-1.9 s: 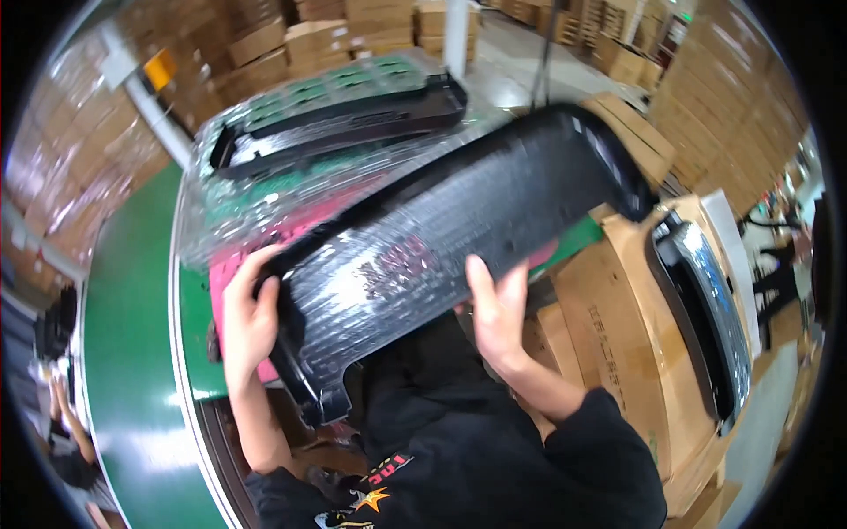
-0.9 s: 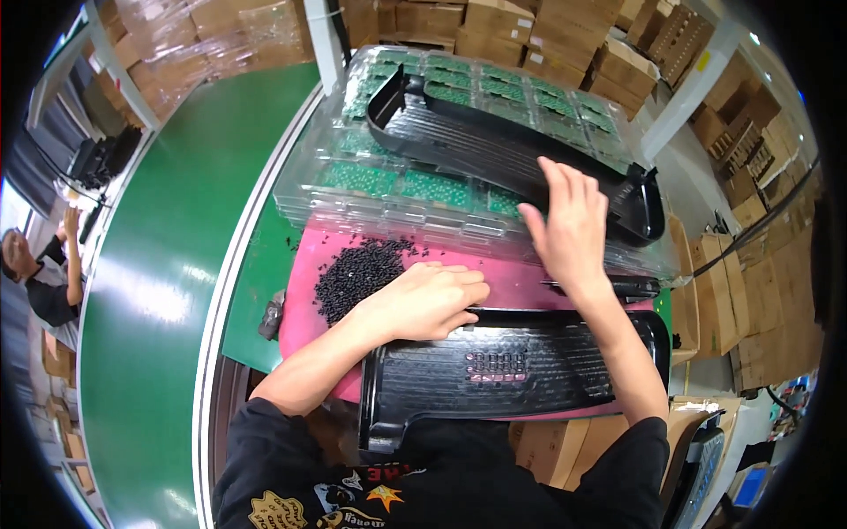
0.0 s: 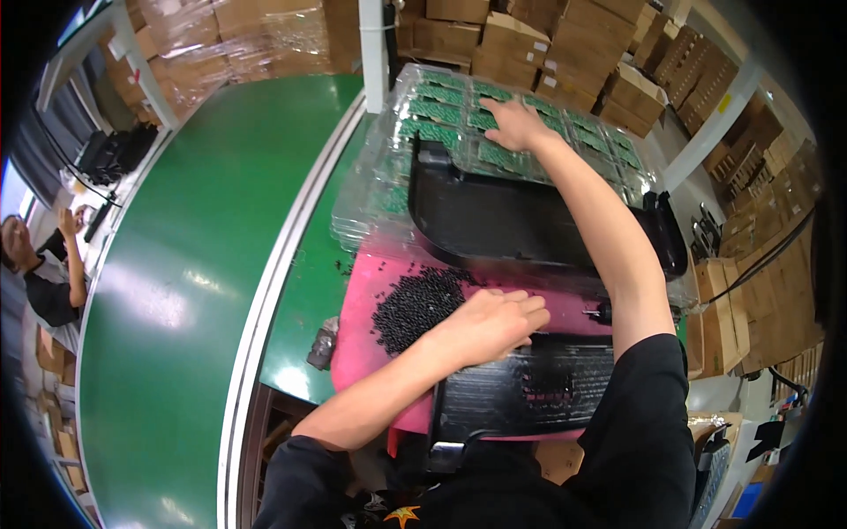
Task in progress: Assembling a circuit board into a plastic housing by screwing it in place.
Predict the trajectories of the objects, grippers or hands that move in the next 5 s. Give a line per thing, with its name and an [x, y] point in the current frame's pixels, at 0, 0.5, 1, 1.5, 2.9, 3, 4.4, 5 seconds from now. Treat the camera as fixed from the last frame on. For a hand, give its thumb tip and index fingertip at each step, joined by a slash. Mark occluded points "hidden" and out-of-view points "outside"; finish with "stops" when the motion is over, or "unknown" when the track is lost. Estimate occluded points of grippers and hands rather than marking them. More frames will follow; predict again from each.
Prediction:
green circuit board: [492, 119] [562, 131] [589, 385] [581, 359] [556, 385] stops
black electric screwdriver: [603, 312] [603, 312] [603, 312] [603, 312] [603, 312] [603, 312] [671, 376] [658, 387]
left hand: [525, 344]/[532, 323] [531, 336]/[540, 315] [545, 379]/[583, 354] [534, 377]/[562, 331] [450, 305]/[449, 286] [444, 309]/[449, 286] [544, 366]/[549, 356] [546, 370]/[552, 362]
right hand: [488, 132]/[483, 96] [569, 131]/[569, 79] [590, 359]/[566, 341] [597, 383]/[609, 337] [678, 324]/[684, 305] [681, 321]/[685, 303] [745, 386]/[735, 361] [729, 421]/[724, 385]

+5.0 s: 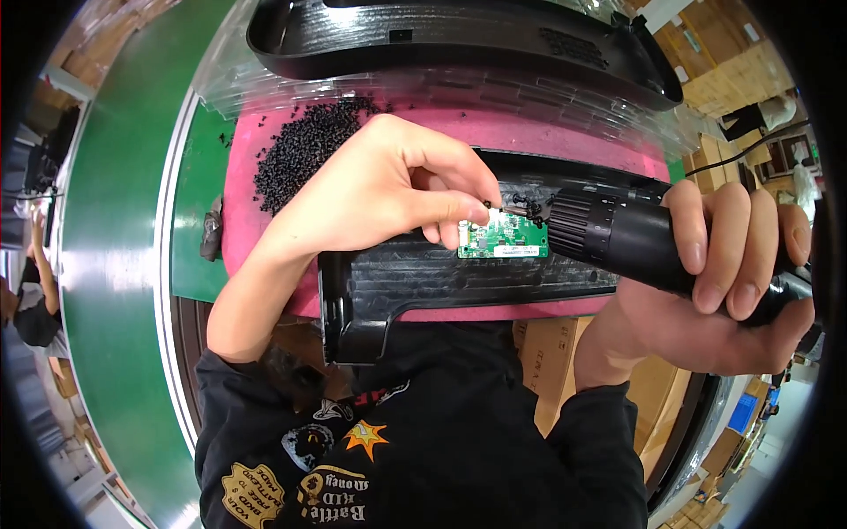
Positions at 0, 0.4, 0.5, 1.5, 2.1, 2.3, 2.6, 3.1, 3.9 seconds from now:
black electric screwdriver: [668, 249] [662, 253] [660, 254] [680, 190] [643, 180] [636, 180] [655, 182] [676, 232] [682, 257]
left hand: [480, 209]/[490, 196] [478, 223]/[484, 214] [480, 220]/[485, 213] [448, 221]/[470, 212] [438, 223]/[462, 215] [437, 218]/[463, 216] [438, 220]/[463, 212] [483, 214]/[493, 184] [484, 224]/[503, 192]
right hand: [799, 329]/[795, 248] [771, 334]/[763, 235] [764, 330]/[752, 222] [659, 159]/[652, 149] [589, 171]/[605, 149] [583, 173]/[599, 153] [630, 168]/[631, 142] [766, 254]/[739, 184] [767, 306]/[748, 231]

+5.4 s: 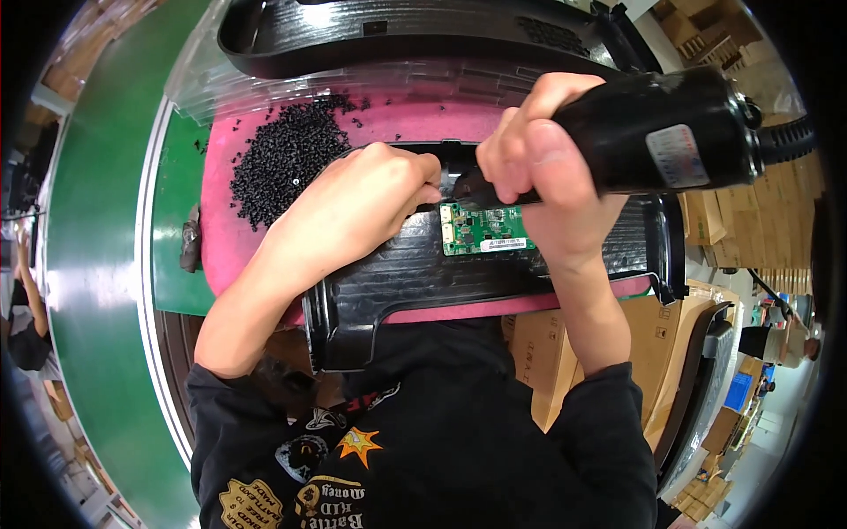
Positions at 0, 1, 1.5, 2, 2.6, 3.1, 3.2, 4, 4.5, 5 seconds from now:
black plastic housing: [483, 258] [483, 258] [483, 258] [483, 258] [483, 258] [483, 258] [483, 258] [483, 258] [483, 258] [479, 237]
black electric screwdriver: [615, 139] [562, 150] [557, 124] [601, 207] [579, 243] [523, 254] [526, 280] [659, 287] [692, 234] [717, 235]
left hand: [428, 194]/[417, 187] [428, 203]/[417, 191] [426, 206]/[424, 189] [450, 213]/[445, 194] [440, 183]/[458, 173] [448, 192]/[461, 173] [447, 209]/[462, 184] [457, 247]/[481, 222] [454, 217]/[471, 189] [399, 160]/[401, 136]
right hand: [526, 122]/[527, 126] [583, 139]/[552, 102] [506, 112]/[508, 110] [692, 181]/[647, 121] [608, 231]/[573, 172] [522, 246]/[520, 172] [551, 256]/[538, 181] [731, 350]/[728, 260] [670, 212]/[651, 177] [644, 203]/[632, 173]

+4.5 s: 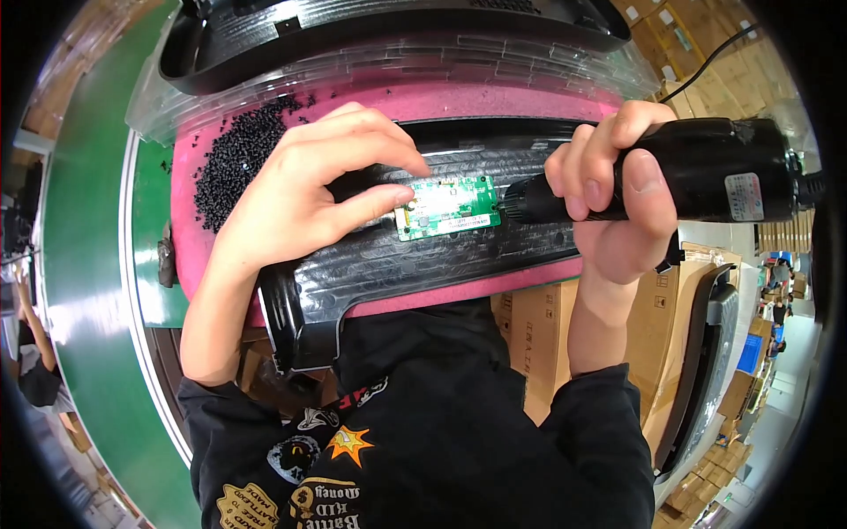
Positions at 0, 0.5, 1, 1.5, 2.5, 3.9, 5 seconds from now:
black plastic housing: [457, 231] [455, 219] [430, 137] [47, 308] [65, 346] hidden hidden
black plastic housing: [390, 29] [390, 29] [390, 29] [390, 29] [526, 84] [426, 213] [464, 216]
green circuit board: [447, 208] [447, 208] [249, 273] hidden hidden hidden hidden
green circuit board: hidden hidden hidden hidden hidden [237, 5] [407, 121]
black electric screwdriver: [655, 175] [696, 173] [748, 294] [674, 184] [662, 146] stops
left hand: [401, 200]/[414, 168] [347, 150]/[345, 125] [95, 349]/[74, 332] [72, 387]/[63, 364] [60, 389]/[39, 374] [381, 157]/[370, 129] [354, 147]/[369, 69]
right hand: [636, 160]/[608, 123] [601, 152]/[587, 123] [780, 282]/[771, 243] [671, 165]/[690, 165] unknown

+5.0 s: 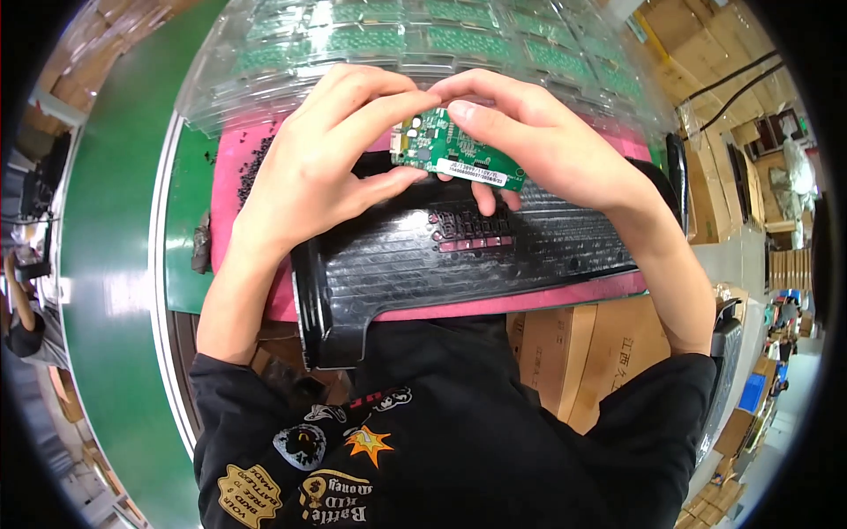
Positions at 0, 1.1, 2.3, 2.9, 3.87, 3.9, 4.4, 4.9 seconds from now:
green circuit board: [457, 149] [474, 229] [467, 234] stops
black electric screwdriver: [676, 179] [676, 179] [673, 169] [705, 148] [630, 218] [630, 220] [617, 231] [625, 223]
left hand: [404, 166]/[428, 99] [430, 261]/[443, 204] [314, 166]/[322, 142] [347, 119]/[351, 113] [442, 229]/[442, 212] [443, 228]/[441, 213] [452, 228]/[449, 222] [453, 228]/[448, 213]
right hand: [451, 115]/[433, 119] [517, 254]/[515, 203] [665, 182]/[678, 173] [746, 115]/[715, 93] [754, 316]/[725, 181] [753, 321]/[729, 185] [730, 355]/[732, 208] [742, 306]/[710, 169]

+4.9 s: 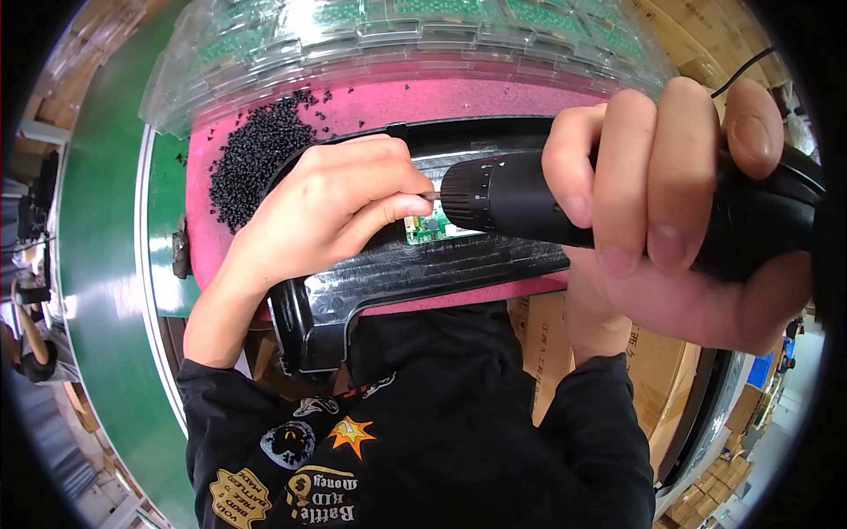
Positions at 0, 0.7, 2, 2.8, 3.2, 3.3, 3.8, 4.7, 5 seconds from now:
green circuit board: [434, 227] [434, 227] [458, 211] [448, 216] stops
black electric screwdriver: [629, 201] [632, 165] [631, 116] [599, 175] [544, 161] [515, 132] [465, 87] [523, 153] [578, 185]
left hand: [425, 210]/[420, 194] [421, 209]/[427, 181] [372, 203]/[418, 191] [422, 207]/[425, 175] [399, 180]/[405, 160] [392, 170]/[393, 156] [378, 142]/[364, 142] [403, 196]/[398, 174] [417, 206]/[403, 190]
right hand: [775, 328]/[747, 133] [745, 174]/[681, 96] [635, 98]/[590, 71] [797, 247]/[734, 100] [727, 156]/[572, 29] [662, 68]/[510, 9] [459, 72]/[430, 52] [724, 130]/[568, 14] [799, 301]/[722, 103]

